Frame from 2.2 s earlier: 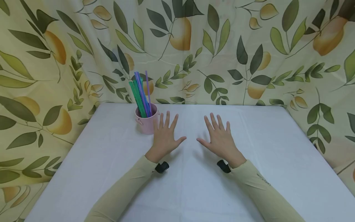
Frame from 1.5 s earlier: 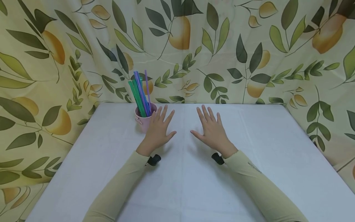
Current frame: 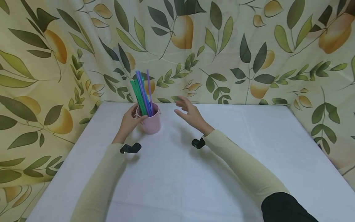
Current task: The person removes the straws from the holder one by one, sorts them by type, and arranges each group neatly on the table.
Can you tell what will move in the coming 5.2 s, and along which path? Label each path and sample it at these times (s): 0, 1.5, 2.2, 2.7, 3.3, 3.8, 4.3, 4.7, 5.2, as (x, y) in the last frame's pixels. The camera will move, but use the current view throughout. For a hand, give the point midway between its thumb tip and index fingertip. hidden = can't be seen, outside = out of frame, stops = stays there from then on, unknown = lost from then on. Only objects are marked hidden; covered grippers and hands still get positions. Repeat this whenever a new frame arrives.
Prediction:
thin purple straw: (150, 95) (150, 95) (149, 95) (151, 93) (160, 70) (162, 76) (171, 98) (193, 110) (225, 123)
right hand: (182, 103) (161, 96) (156, 99) (157, 96) (165, 73) (167, 79) (177, 99) (197, 110) (230, 119)

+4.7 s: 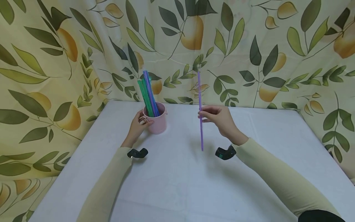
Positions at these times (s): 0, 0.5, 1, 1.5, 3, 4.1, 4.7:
thin purple straw: (201, 112) (233, 126) (249, 140) (247, 140) stops
right hand: (205, 111) (238, 122) (253, 134) (252, 137) (238, 106) (166, 96) (156, 103)

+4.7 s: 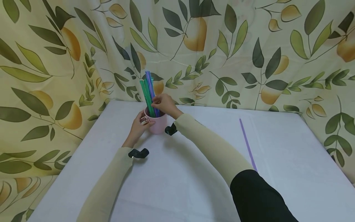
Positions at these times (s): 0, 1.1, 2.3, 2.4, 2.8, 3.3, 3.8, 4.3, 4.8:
wide green wrapped straw: hidden (147, 101) (145, 101) (145, 99) (148, 90) (150, 78) (171, 88) (195, 113) (208, 126)
right hand: (158, 103) (156, 103) (154, 104) (154, 103) (155, 92) (157, 81) (177, 90) (201, 112) (214, 124)

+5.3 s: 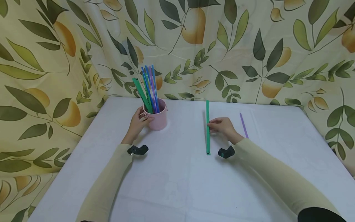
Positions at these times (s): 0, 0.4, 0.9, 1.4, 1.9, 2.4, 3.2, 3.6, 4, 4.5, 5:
right hand: (214, 124) (213, 127) (213, 129) (213, 127) (212, 121) (198, 106) (174, 91) (167, 90) (165, 90) (162, 91) (161, 90)

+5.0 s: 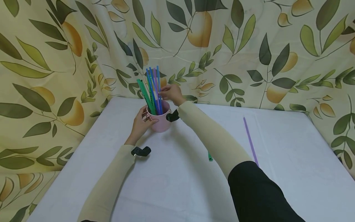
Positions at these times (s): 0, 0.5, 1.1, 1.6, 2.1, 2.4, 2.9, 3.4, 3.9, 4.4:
thin blue straw: (160, 92) (162, 87) (163, 77) (166, 70) (175, 63) (182, 72) (194, 89) (217, 104) (244, 116) (260, 132)
right hand: (166, 92) (168, 86) (169, 75) (172, 67) (181, 62) (187, 71) (199, 88) (221, 99) (247, 109) (264, 123)

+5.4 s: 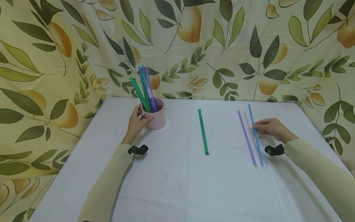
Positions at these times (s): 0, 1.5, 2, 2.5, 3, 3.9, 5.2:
right hand: (258, 126) (255, 129) (255, 129) (256, 128) (258, 126) (241, 107) (197, 92)

